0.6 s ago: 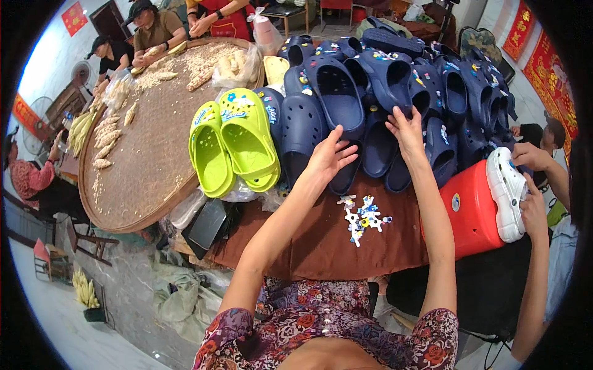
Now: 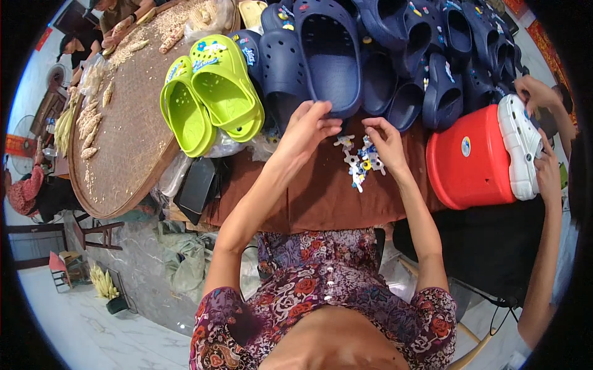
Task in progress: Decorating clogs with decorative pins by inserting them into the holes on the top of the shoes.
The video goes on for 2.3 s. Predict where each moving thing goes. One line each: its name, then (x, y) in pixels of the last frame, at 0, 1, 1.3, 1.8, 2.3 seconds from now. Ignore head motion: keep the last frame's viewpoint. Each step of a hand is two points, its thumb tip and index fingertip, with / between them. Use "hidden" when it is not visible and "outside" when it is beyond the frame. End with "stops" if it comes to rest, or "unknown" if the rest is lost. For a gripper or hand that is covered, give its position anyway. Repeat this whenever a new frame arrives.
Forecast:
navy clog with red sticker: (327, 51) (308, 204) (309, 202) (315, 197) (312, 196)
white and blue decorative pin: hidden (357, 180) (357, 180) (357, 178) (347, 194)
left hand: (324, 103)/(327, 103) (278, 261)/(281, 246) (280, 254)/(281, 243) (300, 235)/(293, 215) (327, 207)/(324, 207)
right hand: (368, 129)/(363, 122) (338, 208)/(343, 188) (344, 202)/(347, 188) (358, 185)/(362, 175) (351, 196)/(351, 192)

